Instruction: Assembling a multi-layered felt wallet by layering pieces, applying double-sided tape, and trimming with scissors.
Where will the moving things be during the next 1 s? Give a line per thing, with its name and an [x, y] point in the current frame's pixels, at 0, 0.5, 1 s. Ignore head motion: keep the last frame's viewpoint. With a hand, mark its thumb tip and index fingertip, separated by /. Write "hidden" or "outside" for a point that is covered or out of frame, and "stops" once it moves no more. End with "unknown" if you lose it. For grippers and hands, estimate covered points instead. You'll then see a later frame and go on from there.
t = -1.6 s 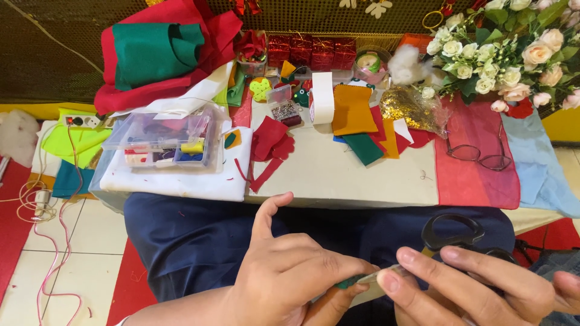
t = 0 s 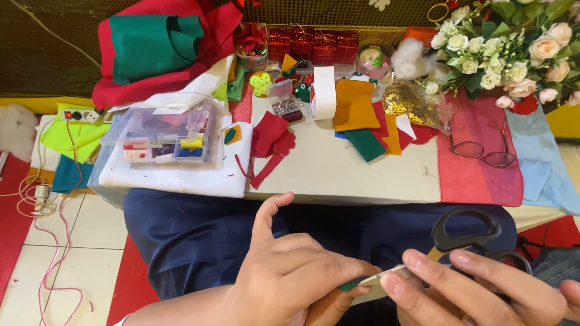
right hand: [403, 290]/[393, 274] [404, 300]/[388, 277] [411, 300]/[396, 281]

